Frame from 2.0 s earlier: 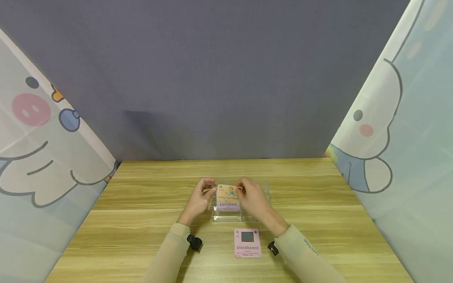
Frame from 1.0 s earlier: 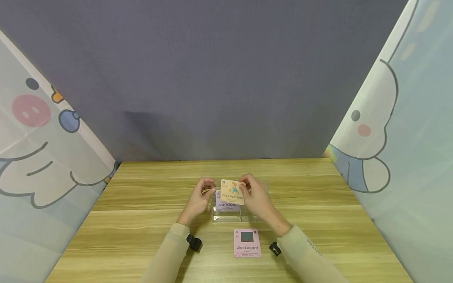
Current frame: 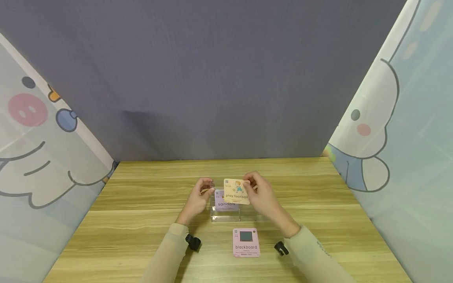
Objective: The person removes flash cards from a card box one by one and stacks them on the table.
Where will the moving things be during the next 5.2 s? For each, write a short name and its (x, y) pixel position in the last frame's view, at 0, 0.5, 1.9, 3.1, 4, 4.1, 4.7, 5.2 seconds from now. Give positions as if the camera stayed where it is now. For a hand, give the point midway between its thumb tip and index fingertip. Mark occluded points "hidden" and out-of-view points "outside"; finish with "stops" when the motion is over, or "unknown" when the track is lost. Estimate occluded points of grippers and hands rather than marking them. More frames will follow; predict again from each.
orange "play football" flash card: (236, 191) (239, 193) (244, 207) (247, 222) (247, 233) (248, 234) (248, 238) (246, 240)
right hand: (243, 186) (247, 187) (252, 201) (254, 216) (253, 227) (253, 228) (253, 232) (251, 234)

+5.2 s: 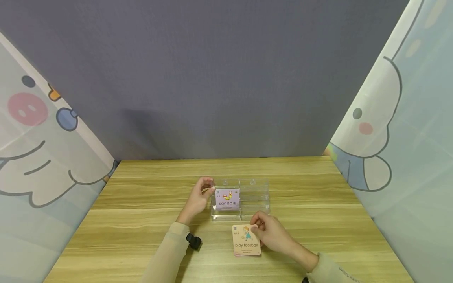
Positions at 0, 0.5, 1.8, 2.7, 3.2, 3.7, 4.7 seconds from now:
right hand: (251, 234) (252, 234) (252, 235) (251, 223) (250, 214) (252, 203) (239, 194)

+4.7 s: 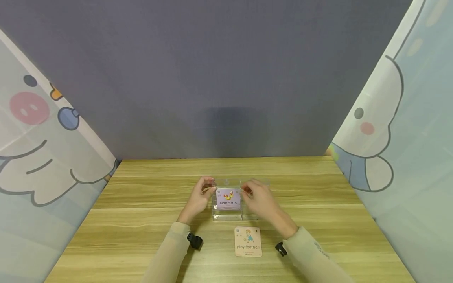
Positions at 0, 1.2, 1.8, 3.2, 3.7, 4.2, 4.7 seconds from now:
purple "sandals" flash card: (229, 199) (229, 199) (228, 199) (229, 195) (230, 192) (234, 193) (237, 194)

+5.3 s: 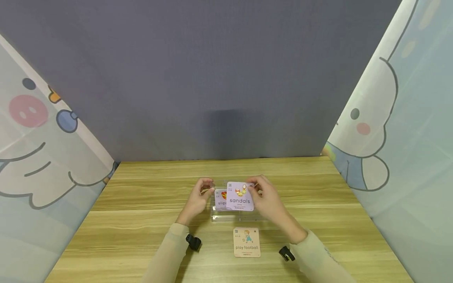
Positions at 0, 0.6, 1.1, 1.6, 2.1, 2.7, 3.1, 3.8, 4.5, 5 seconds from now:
purple "sandals" flash card: (240, 197) (244, 199) (249, 203) (248, 210) (248, 216) (248, 224) (247, 229) (246, 236) (246, 240) (246, 241)
right hand: (248, 189) (252, 192) (256, 196) (256, 203) (255, 210) (254, 218) (253, 223) (251, 229) (251, 232) (252, 233)

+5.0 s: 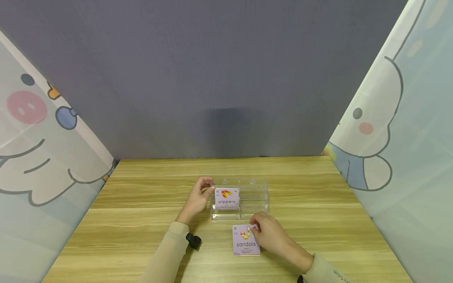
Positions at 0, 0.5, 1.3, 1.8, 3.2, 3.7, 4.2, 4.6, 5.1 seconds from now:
right hand: (252, 232) (252, 235) (252, 238) (251, 228) (237, 193) (232, 193) (229, 196) stops

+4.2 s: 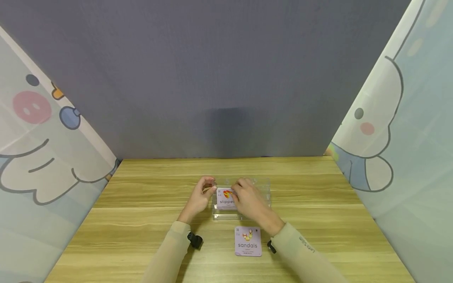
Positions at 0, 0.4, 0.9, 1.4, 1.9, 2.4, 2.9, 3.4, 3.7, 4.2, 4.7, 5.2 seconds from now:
purple "slippers" flash card: (228, 198) (228, 198) (228, 198) (228, 198) (229, 194) (232, 190) (236, 190) (238, 193) (239, 193) (244, 192) (246, 195) (246, 203)
right hand: (230, 195) (230, 196) (230, 195) (230, 196) (232, 192) (235, 188) (238, 186) (240, 188) (241, 188) (247, 186) (250, 188) (250, 197)

